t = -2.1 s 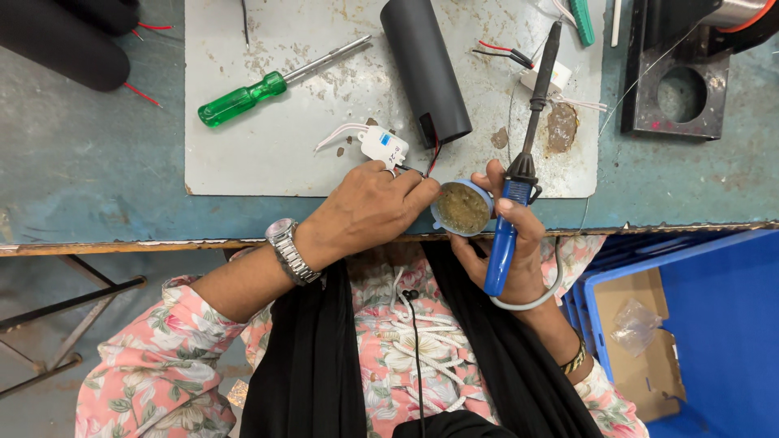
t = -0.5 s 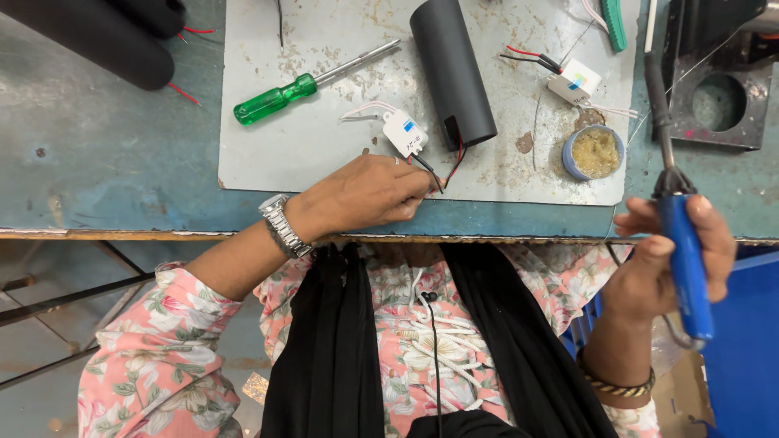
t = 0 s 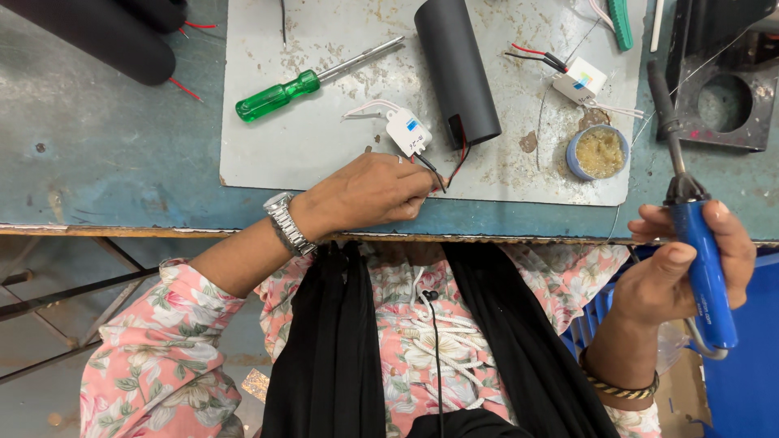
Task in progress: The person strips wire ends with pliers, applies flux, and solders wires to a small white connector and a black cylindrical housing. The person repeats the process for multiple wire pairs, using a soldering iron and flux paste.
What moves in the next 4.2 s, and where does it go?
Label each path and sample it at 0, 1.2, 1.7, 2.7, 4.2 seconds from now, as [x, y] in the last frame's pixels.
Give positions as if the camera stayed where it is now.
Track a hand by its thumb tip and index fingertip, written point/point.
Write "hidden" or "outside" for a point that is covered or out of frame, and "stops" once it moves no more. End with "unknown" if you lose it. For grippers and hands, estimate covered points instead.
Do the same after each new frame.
blue soldering iron: [688, 209] [689, 203] [688, 201] [662, 246] [661, 212]
right hand: [681, 252]/[711, 211] [679, 245]/[711, 202] [678, 243]/[710, 202] [683, 246]/[672, 238] [671, 197]/[667, 194]

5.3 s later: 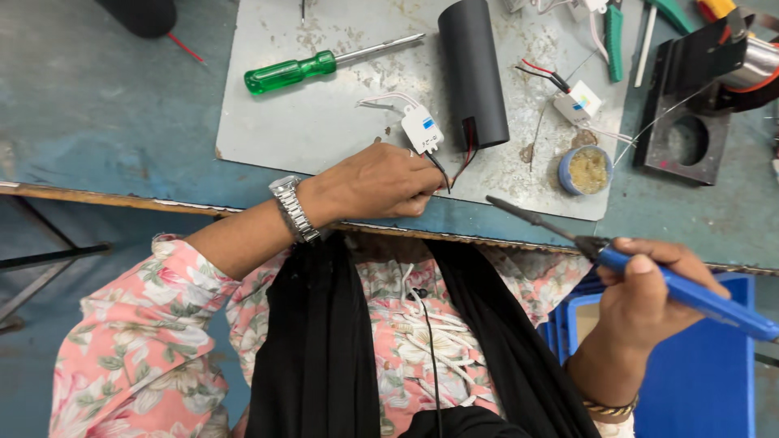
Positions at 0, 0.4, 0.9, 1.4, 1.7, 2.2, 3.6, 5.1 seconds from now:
blue soldering iron: [615, 258] [562, 265] [534, 259] [534, 259] [533, 259] [529, 258] [541, 260] [584, 292]
right hand: [645, 256]/[634, 250] [572, 262]/[566, 253] [537, 253]/[538, 244] [534, 249]/[537, 240] [532, 249]/[536, 248] [526, 248]/[529, 242] [535, 247]/[538, 242] [601, 294]/[595, 277]

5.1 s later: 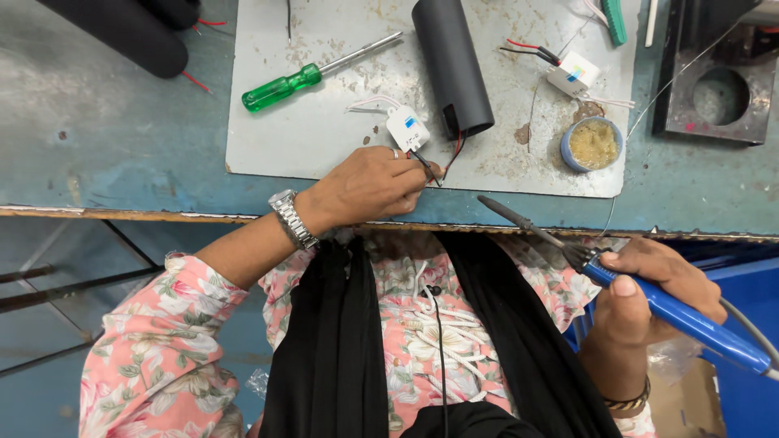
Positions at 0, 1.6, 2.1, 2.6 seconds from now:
blue soldering iron: [609, 275] hidden [683, 124] [712, 228]

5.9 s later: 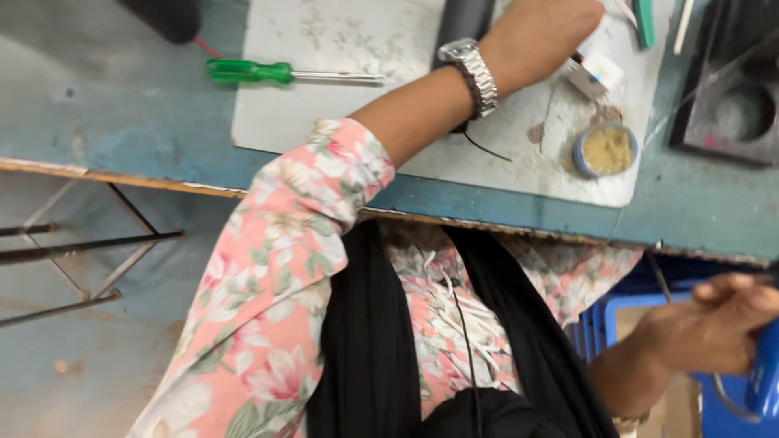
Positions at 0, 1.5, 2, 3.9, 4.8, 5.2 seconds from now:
blue soldering iron: [767, 365] outside hidden hidden hidden hidden
small white wired connector: [595, 75] [308, 115] [327, 114] hidden [310, 125] hidden
green-handled wire stripping pliers: [644, 19] [644, 19] [644, 19] outside [590, 39] [524, 100]
left hand: [602, 11]/[609, 6] [359, 135]/[356, 136] [384, 139]/[384, 136] [399, 147]/[401, 142] [400, 120]/[404, 112] [388, 177]/[390, 168]
right hand: [772, 298]/[739, 294] outside outside outside unknown

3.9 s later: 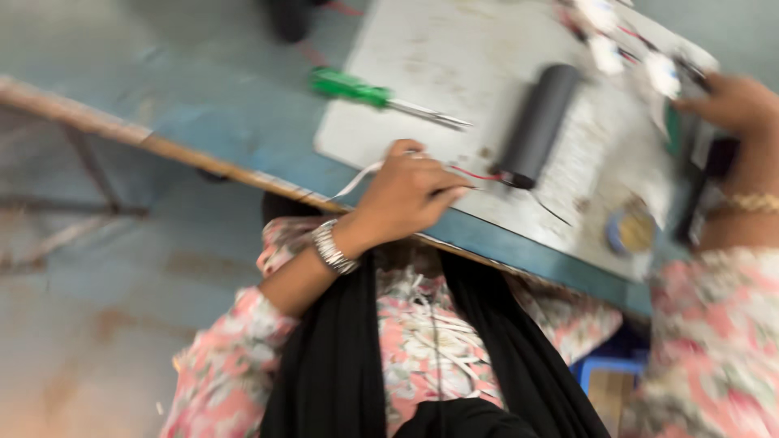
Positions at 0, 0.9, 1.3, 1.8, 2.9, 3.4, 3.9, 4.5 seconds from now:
small white wired connector: hidden [397, 149] hidden hidden hidden hidden hidden [453, 218]
green-handled wire stripping pliers: [688, 97] [635, 147] [595, 185] [544, 271] [548, 283] [523, 276] [514, 276] [510, 273]
left hand: [465, 192]/[465, 188] [476, 171]/[476, 164] [469, 221]/[466, 211] [451, 264]/[456, 258] [487, 239]/[485, 233] [495, 252]/[498, 248] stops

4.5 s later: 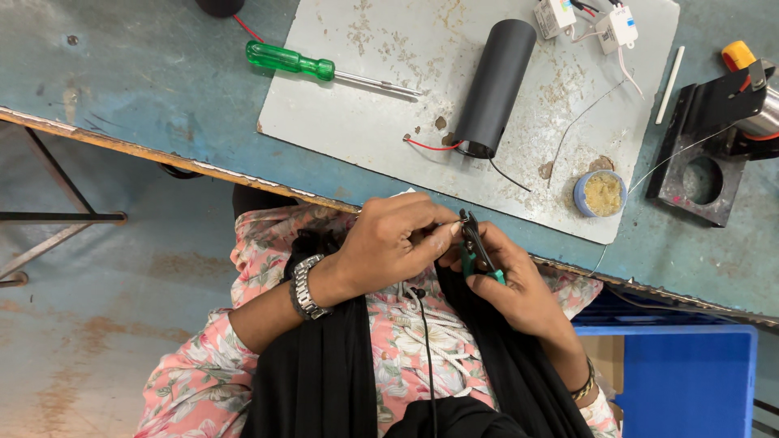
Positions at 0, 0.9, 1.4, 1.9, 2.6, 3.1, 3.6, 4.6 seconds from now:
green-handled wire stripping pliers: [477, 249] [468, 252] [471, 250] [472, 242] [464, 249] [460, 250] [460, 252] [461, 258]
left hand: [451, 231]/[454, 222] [444, 233]/[448, 220] [447, 232]/[453, 221] [442, 228]/[447, 217] [436, 231]/[442, 220] [436, 233]/[441, 222] [436, 234]/[440, 223] [438, 236]/[440, 230]
right hand: [473, 281]/[455, 242] [465, 285]/[446, 243] [471, 281]/[448, 239] [471, 277]/[450, 232] [463, 280]/[442, 242] [459, 281]/[437, 243] [458, 283]/[436, 246] [459, 288]/[438, 243]

